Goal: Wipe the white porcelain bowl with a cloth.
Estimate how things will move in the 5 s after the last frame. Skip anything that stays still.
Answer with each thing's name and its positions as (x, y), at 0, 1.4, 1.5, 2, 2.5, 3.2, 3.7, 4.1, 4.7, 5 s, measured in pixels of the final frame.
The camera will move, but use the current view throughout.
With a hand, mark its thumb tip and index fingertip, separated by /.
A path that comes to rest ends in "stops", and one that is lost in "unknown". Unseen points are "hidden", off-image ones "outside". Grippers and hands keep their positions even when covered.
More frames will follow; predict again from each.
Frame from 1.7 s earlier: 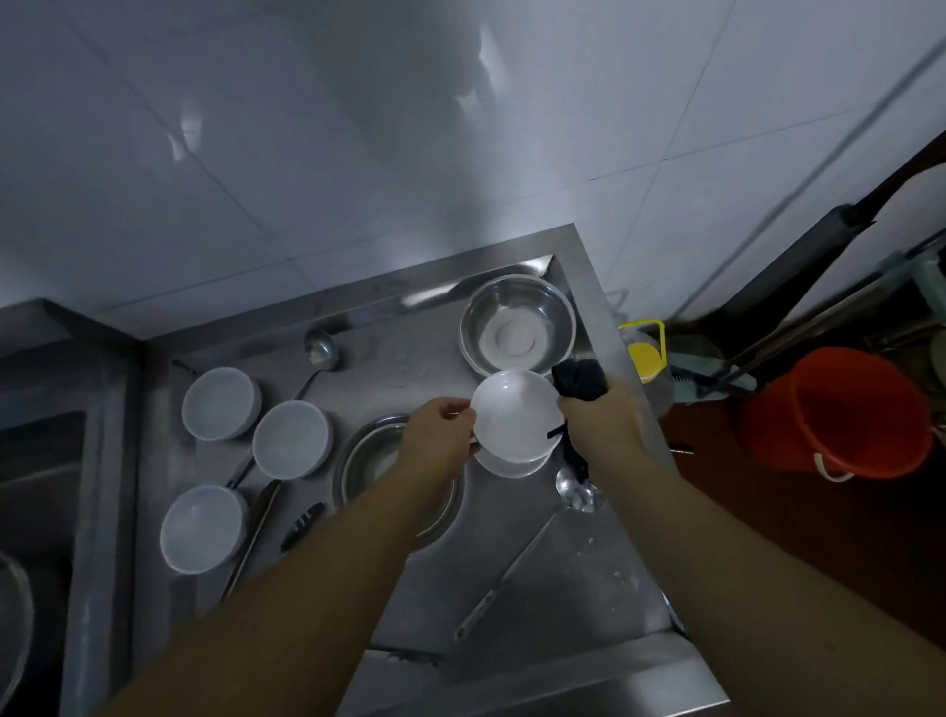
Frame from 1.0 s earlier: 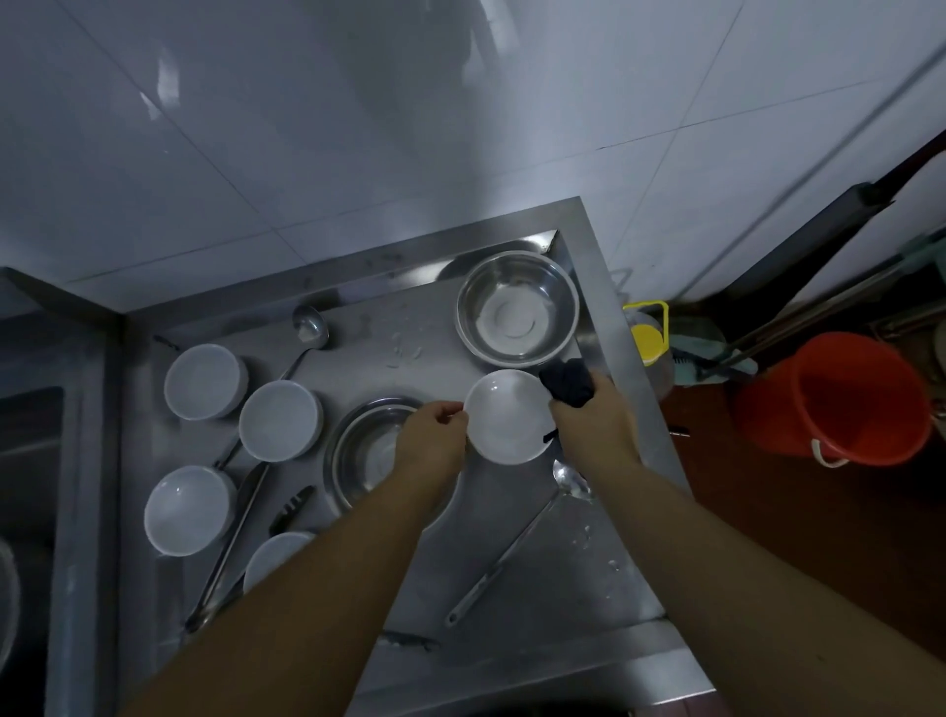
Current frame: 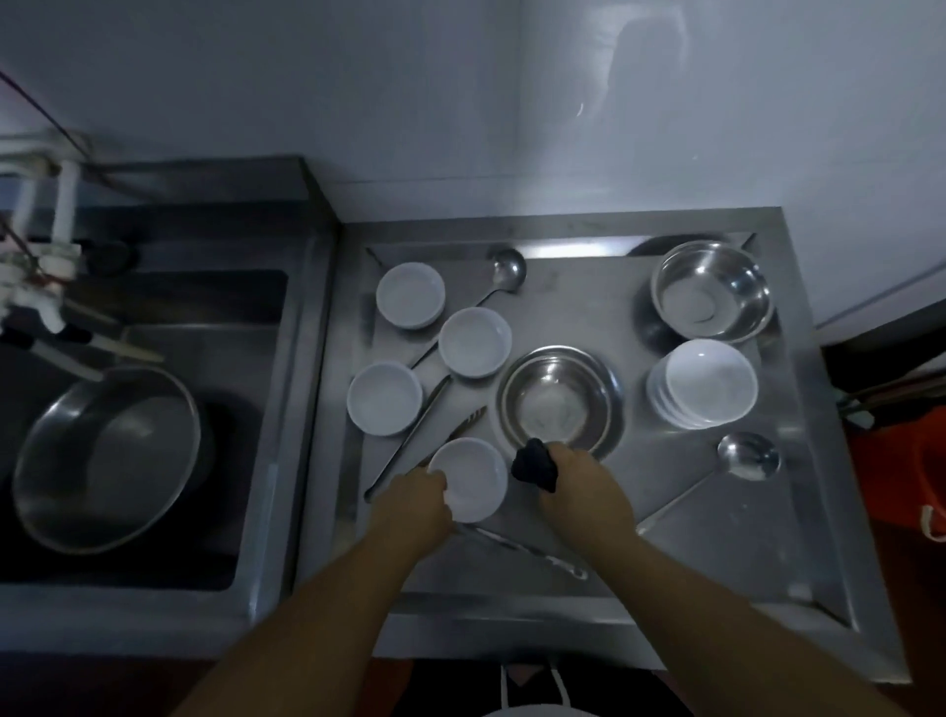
dark cloth: (535, 464) (602, 416) (616, 398) (831, 476) (572, 299) (650, 516) (630, 371) (691, 495) (727, 515) (717, 536)
white porcelain bowl: (467, 479) (526, 422) (558, 411) (633, 388) (532, 355) (516, 434) (566, 365) (572, 398) (587, 392) (620, 381)
left hand: (442, 505)/(438, 487) (505, 453)/(515, 444) (556, 441)/(570, 429) (687, 354)/(719, 346) (488, 260)/(606, 264) unknown
right hand: (550, 484)/(546, 469) (604, 430)/(585, 402) (616, 424)/(602, 385) (858, 464)/(850, 359) (585, 377)/(473, 297) (622, 303)/(588, 486) (611, 361)/(566, 337) (672, 340)/(595, 395) (709, 335)/(608, 405) (708, 318)/(604, 353)

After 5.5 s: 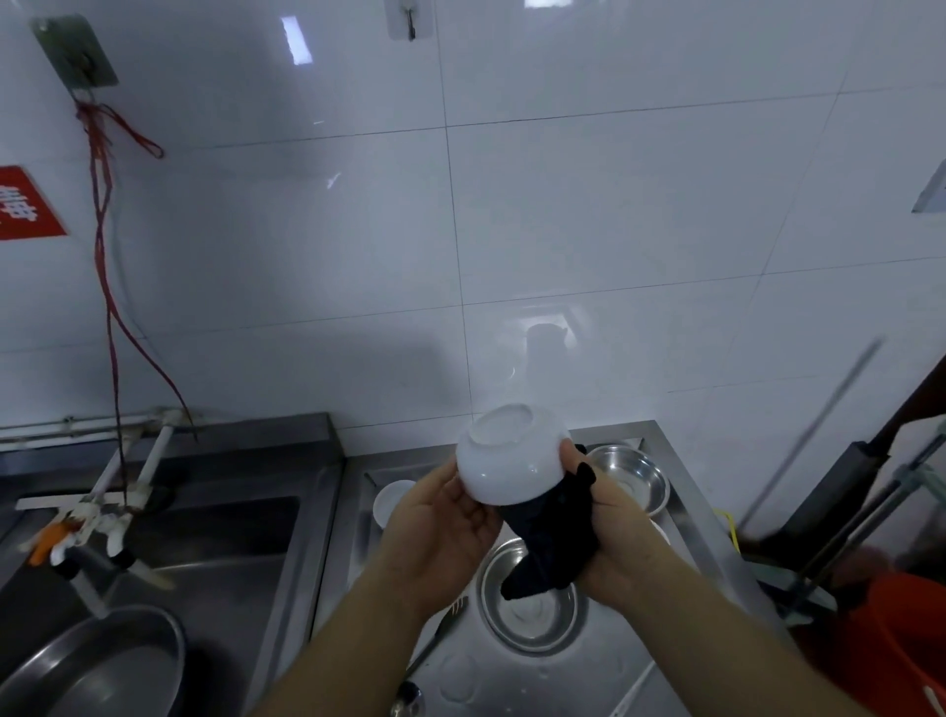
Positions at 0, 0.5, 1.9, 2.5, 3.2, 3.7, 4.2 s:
dark cloth: (551, 534) (552, 461) (567, 496) (573, 496) (555, 520) (573, 619) (687, 710)
white porcelain bowl: (511, 454) (499, 477) (538, 457) (545, 453) (501, 470) (548, 540) (650, 638)
left hand: (470, 461)/(501, 467) (498, 466)/(510, 447) (517, 448)/(547, 438) (538, 509)/(555, 476) (515, 529)/(525, 506) (523, 558)/(529, 539) (606, 626)/(616, 621)
right hand: (558, 437)/(515, 454) (560, 435)/(545, 417) (564, 410)/(515, 435) (566, 427)/(527, 449) (562, 451)/(530, 467) (578, 536)/(580, 547) (706, 619)/(695, 639)

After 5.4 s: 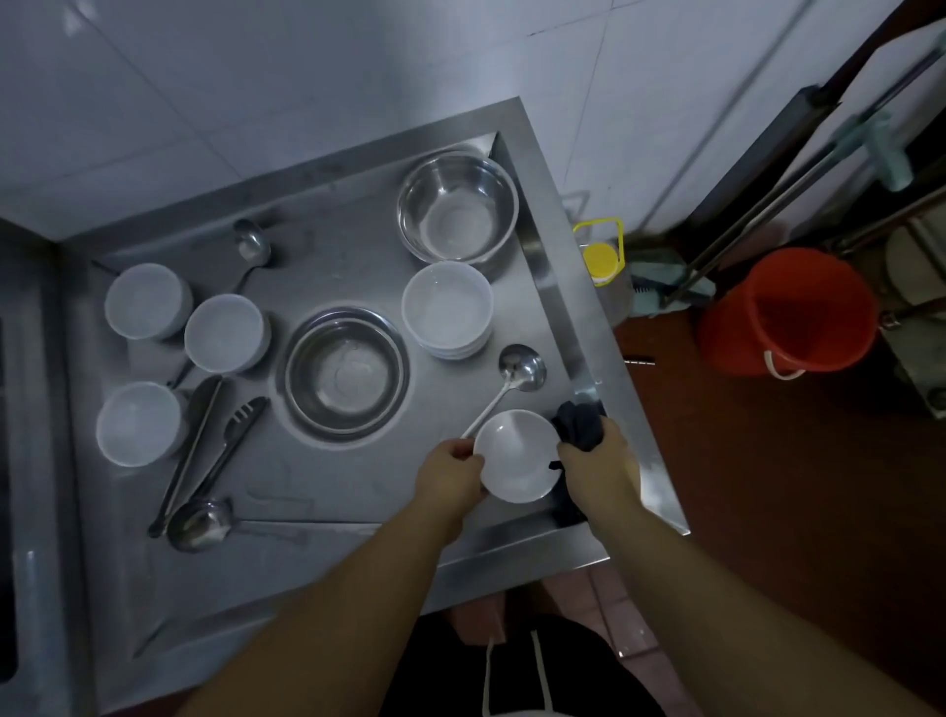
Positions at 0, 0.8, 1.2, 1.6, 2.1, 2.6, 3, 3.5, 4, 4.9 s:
dark cloth: (579, 430) (363, 435) (221, 472) (213, 478) (227, 482) outside outside outside outside outside
white porcelain bowl: (140, 424) (140, 424) (140, 424) (143, 423) (126, 433) (38, 449) outside outside outside outside
left hand: (478, 462)/(478, 448) (244, 531)/(247, 503) (121, 529)/(130, 518) (130, 458)/(147, 470) (117, 466)/(129, 459) (15, 488)/(50, 483) outside outside outside outside
right hand: (568, 449)/(576, 430) (387, 456)/(376, 444) (244, 486)/(235, 470) (222, 494)/(223, 479) (219, 503)/(230, 480) outside outside outside outside outside

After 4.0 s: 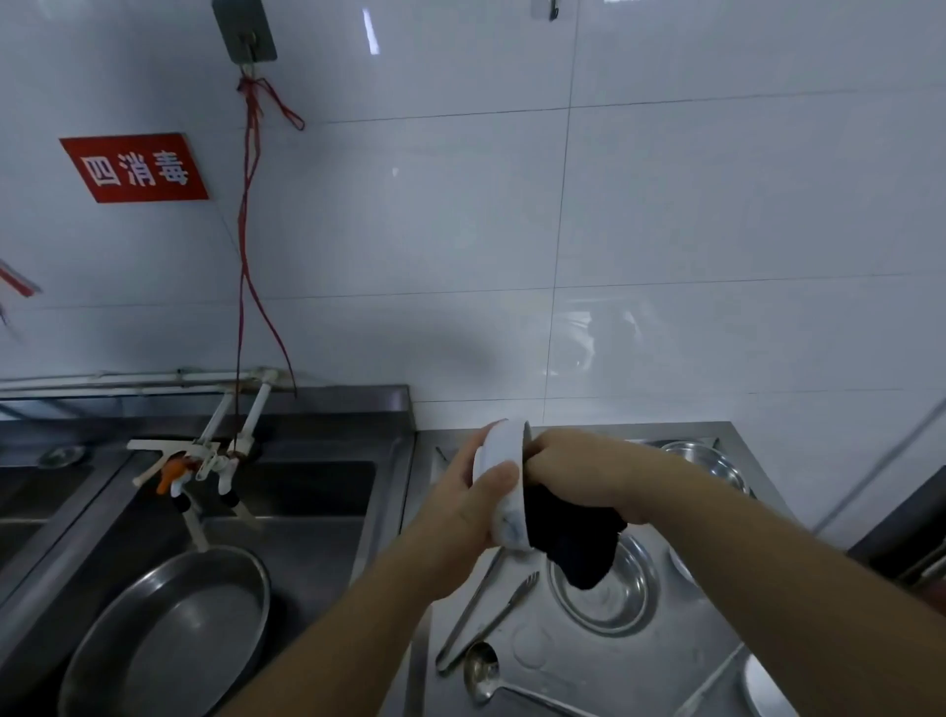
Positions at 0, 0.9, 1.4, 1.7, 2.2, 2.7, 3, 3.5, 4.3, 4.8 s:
dark cloth: (572, 532) (603, 554) (629, 506) (632, 529) (629, 518) (603, 531) (622, 494) (580, 432) (631, 469) (642, 491)
white porcelain bowl: (503, 483) (548, 501) (582, 494) (589, 484) (592, 456) (567, 444) (537, 451) (567, 505) (588, 472) (613, 458)
left hand: (523, 460)/(516, 431) (561, 476)/(557, 458) (620, 479)/(598, 443) (625, 506)/(595, 429) (519, 458)/(571, 494) (525, 444)/(547, 446) (507, 423)/(526, 422) (573, 467)/(595, 445) (582, 431)/(597, 426) (615, 463)/(630, 429)
right hand: (513, 474)/(507, 488) (551, 477)/(546, 493) (602, 456)/(574, 465) (606, 460)/(584, 479) (639, 414)/(581, 436) (629, 440)/(566, 463) (634, 433)/(599, 464) (566, 453)/(567, 414) (627, 396)/(584, 414) (637, 405)/(614, 425)

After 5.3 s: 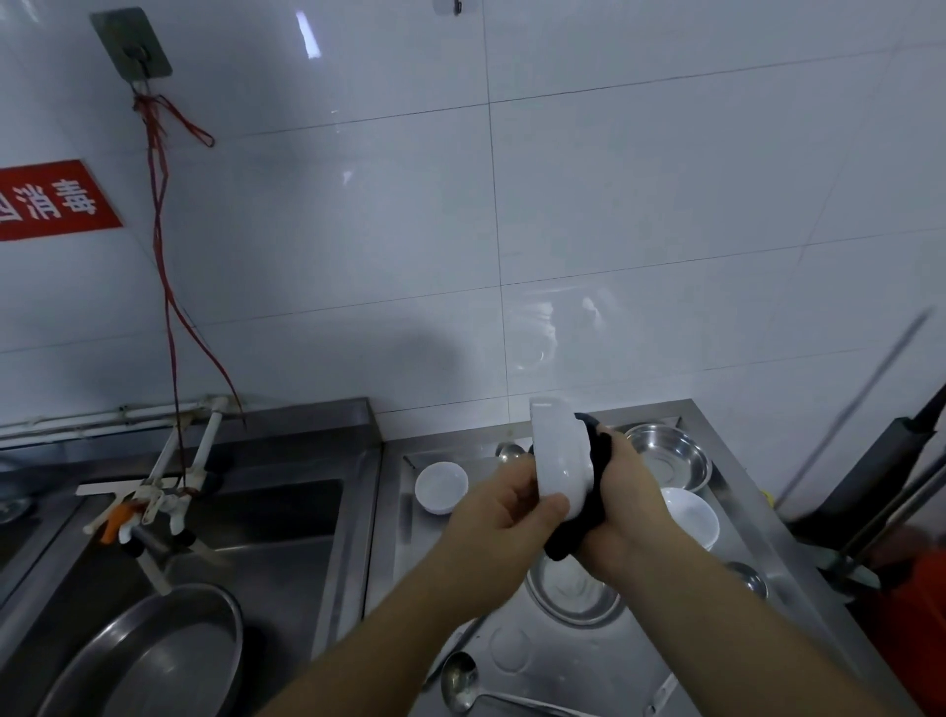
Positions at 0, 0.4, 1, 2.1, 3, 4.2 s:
dark cloth: (588, 491) (589, 506) (645, 495) (793, 649) (880, 691) (793, 583)
white porcelain bowl: (560, 457) (561, 452) (582, 485) (719, 589) (798, 683) (767, 645)
left hand: (563, 495)/(576, 461) (563, 498)/(568, 503) (610, 545)/(622, 495) (664, 565)/(678, 557) (747, 662)/(748, 656) (658, 625)/(649, 612)
right hand: (571, 430)/(564, 454) (561, 450)/(552, 458) (617, 451)/(625, 446) (776, 601)/(791, 600) (860, 696)/(885, 679) (809, 620)/(803, 599)

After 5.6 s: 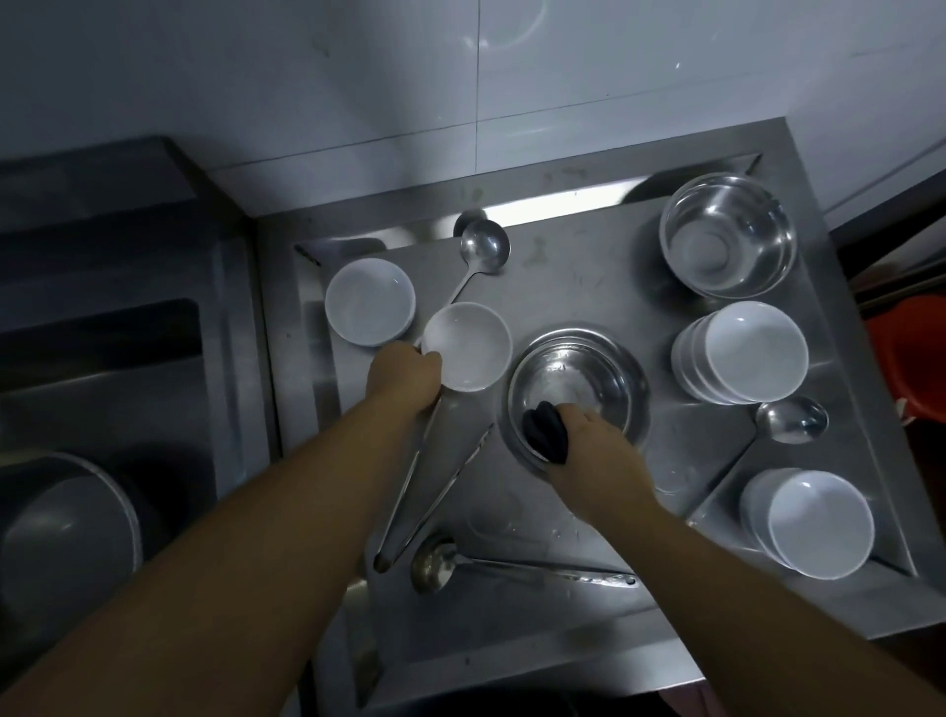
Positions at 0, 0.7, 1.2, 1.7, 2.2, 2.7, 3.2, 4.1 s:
dark cloth: (545, 432) (646, 457) outside hidden outside hidden outside outside
white porcelain bowl: (467, 346) (521, 440) (751, 716) outside outside outside outside hidden
left hand: (430, 361)/(426, 371) (493, 457)/(481, 444) outside/(700, 580) unknown
right hand: (548, 460)/(552, 421) (631, 474)/(628, 411) outside/(857, 693) unknown

